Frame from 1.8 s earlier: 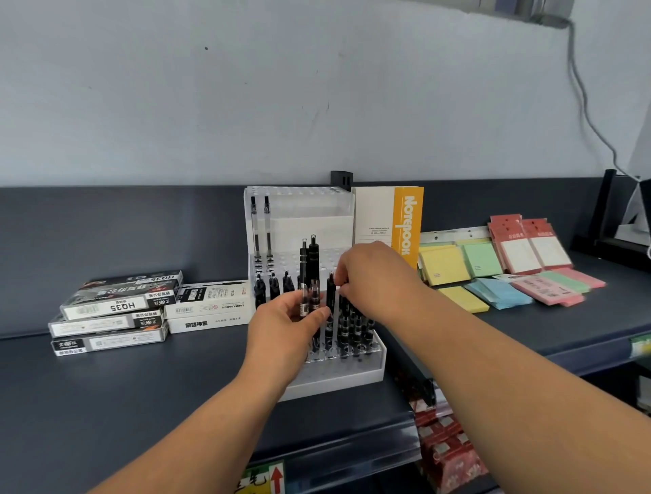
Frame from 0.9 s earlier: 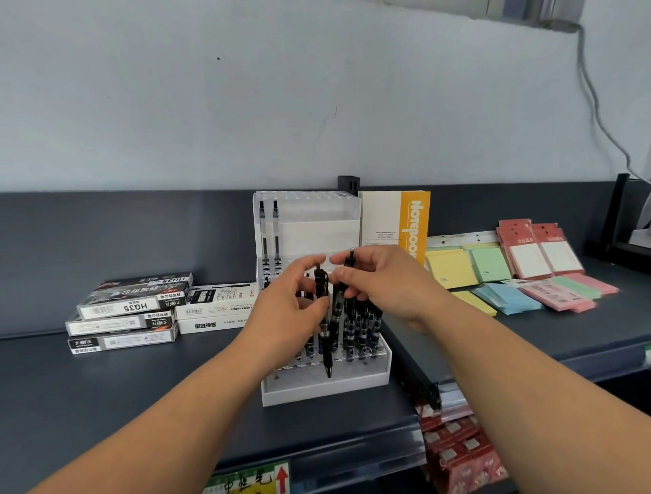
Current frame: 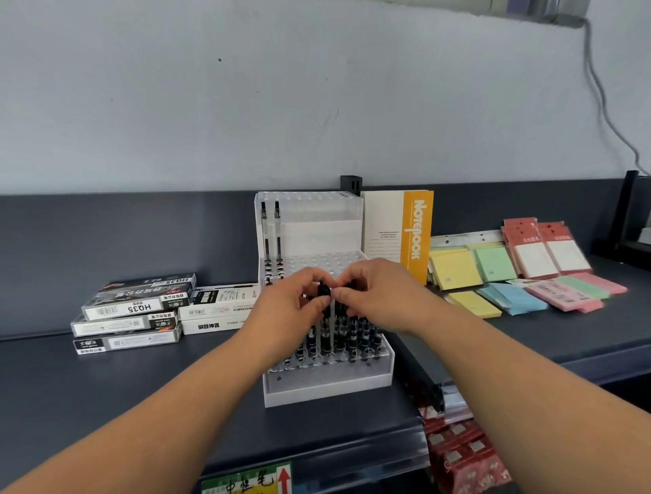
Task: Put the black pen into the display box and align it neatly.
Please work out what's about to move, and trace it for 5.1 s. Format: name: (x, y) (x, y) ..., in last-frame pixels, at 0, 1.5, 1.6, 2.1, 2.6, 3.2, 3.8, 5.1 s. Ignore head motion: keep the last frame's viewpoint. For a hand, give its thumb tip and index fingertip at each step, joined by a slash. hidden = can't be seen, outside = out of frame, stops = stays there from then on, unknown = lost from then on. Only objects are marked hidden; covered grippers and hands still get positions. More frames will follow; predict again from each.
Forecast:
left hand: (329, 296)/(340, 287) (329, 299)/(321, 296) (328, 301)/(324, 284) (317, 306)/(307, 282) (112, 418)/(59, 379) outside outside outside
right hand: (332, 288)/(330, 290) (339, 300)/(340, 274) (338, 298)/(336, 267) (326, 286)/(324, 259) (138, 420)/(148, 352) outside outside outside

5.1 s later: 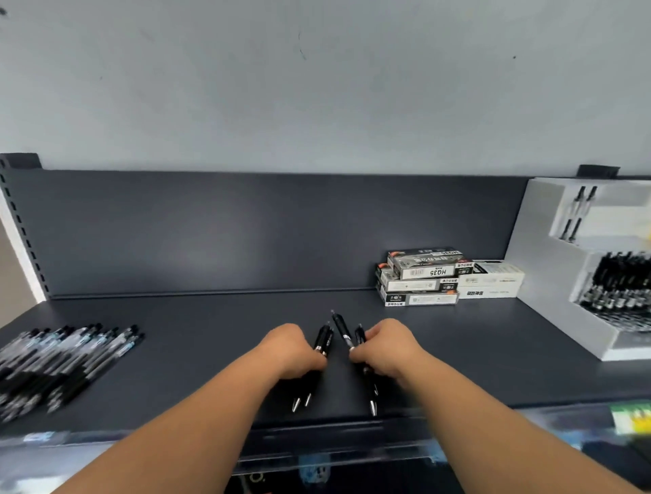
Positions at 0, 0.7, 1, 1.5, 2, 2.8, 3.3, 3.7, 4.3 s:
bunch of black pens: (317, 365) (482, 339) (644, 381) outside (628, 272) (625, 257) (630, 258) (626, 276) (623, 271)
left hand: (322, 364)/(304, 364) (500, 342)/(505, 341) outside outside (650, 290)/outside (644, 273)/(649, 270) outside/(650, 274) (650, 289)/outside (646, 284)/outside
right hand: (351, 357)/(362, 359) (526, 329)/(525, 342) outside outside outside outside outside outside outside

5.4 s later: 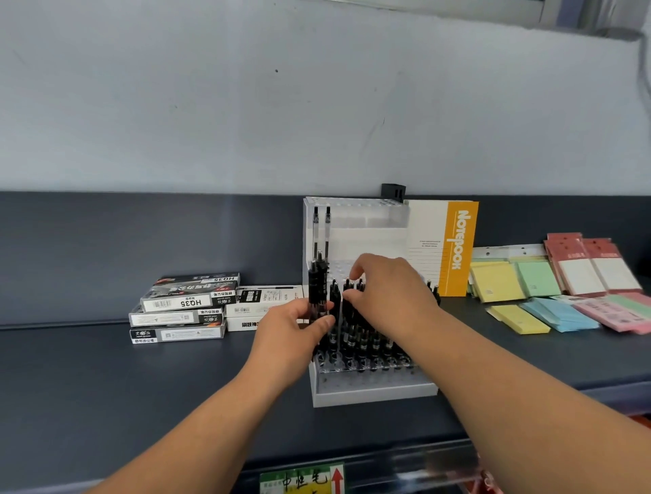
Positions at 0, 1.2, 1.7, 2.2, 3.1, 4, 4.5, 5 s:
bunch of black pens: (318, 300) (326, 301) (329, 301) (309, 297) (324, 324) stops
black pen: hidden hidden hidden (343, 299) (336, 324) stops
left hand: (331, 313)/(335, 303) (339, 315)/(343, 309) (344, 318)/(348, 308) (324, 292)/(331, 285) (331, 334)/(326, 320) (329, 308)/(331, 286) (328, 311)/(324, 297) (328, 311)/(324, 294)
right hand: (344, 286)/(352, 273) (344, 279)/(349, 286) (342, 244)/(338, 247) (337, 255)/(332, 250) (330, 292)/(325, 276) (330, 305)/(332, 275) (332, 302)/(330, 283) (329, 309)/(328, 279)

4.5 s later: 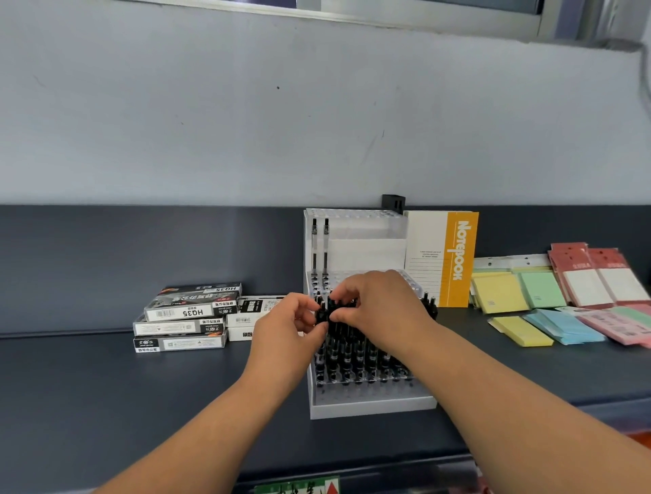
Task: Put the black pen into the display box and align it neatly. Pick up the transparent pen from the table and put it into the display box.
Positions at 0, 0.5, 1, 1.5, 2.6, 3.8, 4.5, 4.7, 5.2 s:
left hand: (325, 322)/(321, 308) (324, 322)/(320, 305) (223, 347)/(189, 310) outside outside outside outside outside outside
right hand: (328, 313)/(327, 294) (325, 320)/(325, 290) (226, 327)/(236, 281) outside outside outside outside outside outside

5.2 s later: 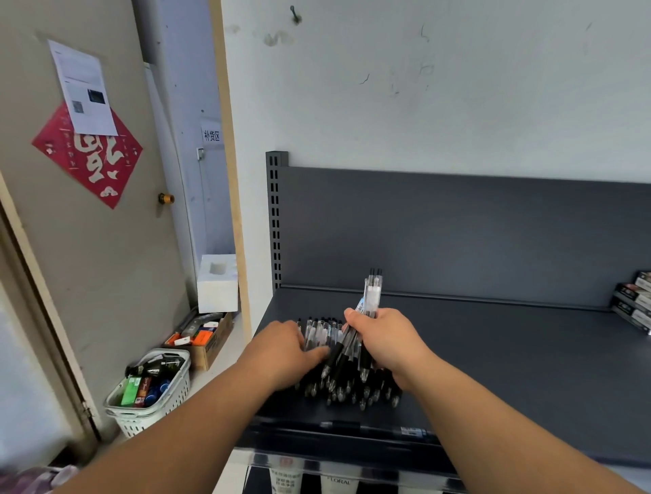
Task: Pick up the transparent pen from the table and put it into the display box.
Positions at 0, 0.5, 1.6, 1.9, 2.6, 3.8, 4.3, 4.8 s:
bunch of transparent pens: (361, 321) (363, 330) outside outside outside outside outside outside
left hand: (327, 341)/(303, 350) (321, 342)/(304, 354) outside outside outside outside outside outside
right hand: (348, 306)/(355, 328) (349, 312)/(359, 323) outside outside outside outside outside outside

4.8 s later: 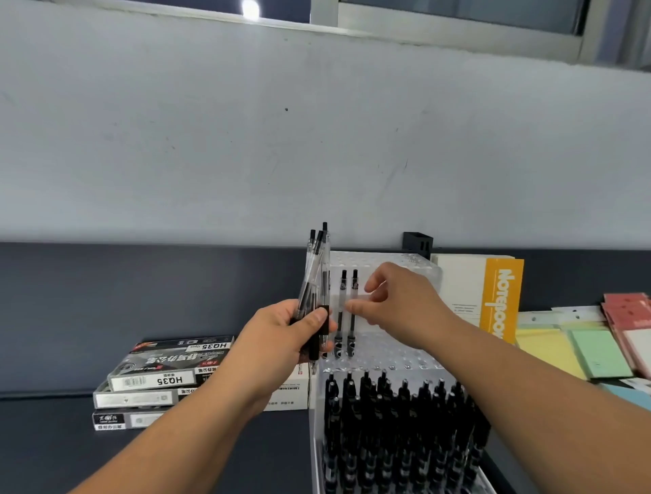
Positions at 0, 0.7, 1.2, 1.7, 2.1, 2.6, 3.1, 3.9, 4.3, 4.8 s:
bunch of transparent pens: (315, 295) (321, 297) (328, 299) (360, 289) (340, 284) (345, 289) (342, 288) (410, 300) (430, 309) (415, 292)
transparent pen: hidden (377, 278) (369, 311) stops
transparent pen: hidden hidden hidden hidden (396, 282) (383, 312) (383, 312) (415, 315) stops
transparent pen: hidden hidden hidden hidden hidden hidden hidden hidden (442, 306) (435, 289)
left hand: (322, 309)/(329, 318) (335, 308)/(340, 320) (343, 312)/(352, 316) (370, 307)/(382, 308) (354, 299)/(366, 297) (355, 311)/(368, 310) (353, 310)/(369, 310) (429, 328)/(434, 329) (448, 252)/(437, 250) (424, 246)/(421, 250)
right hand: (342, 301)/(367, 293) (371, 254)/(376, 251) (355, 297)/(370, 298) (364, 268)/(358, 266) (389, 257)/(389, 252) (372, 293)/(381, 285) (373, 292)/(385, 293) (415, 255)/(406, 256) (430, 273)/(429, 268) (432, 263)/(437, 252)

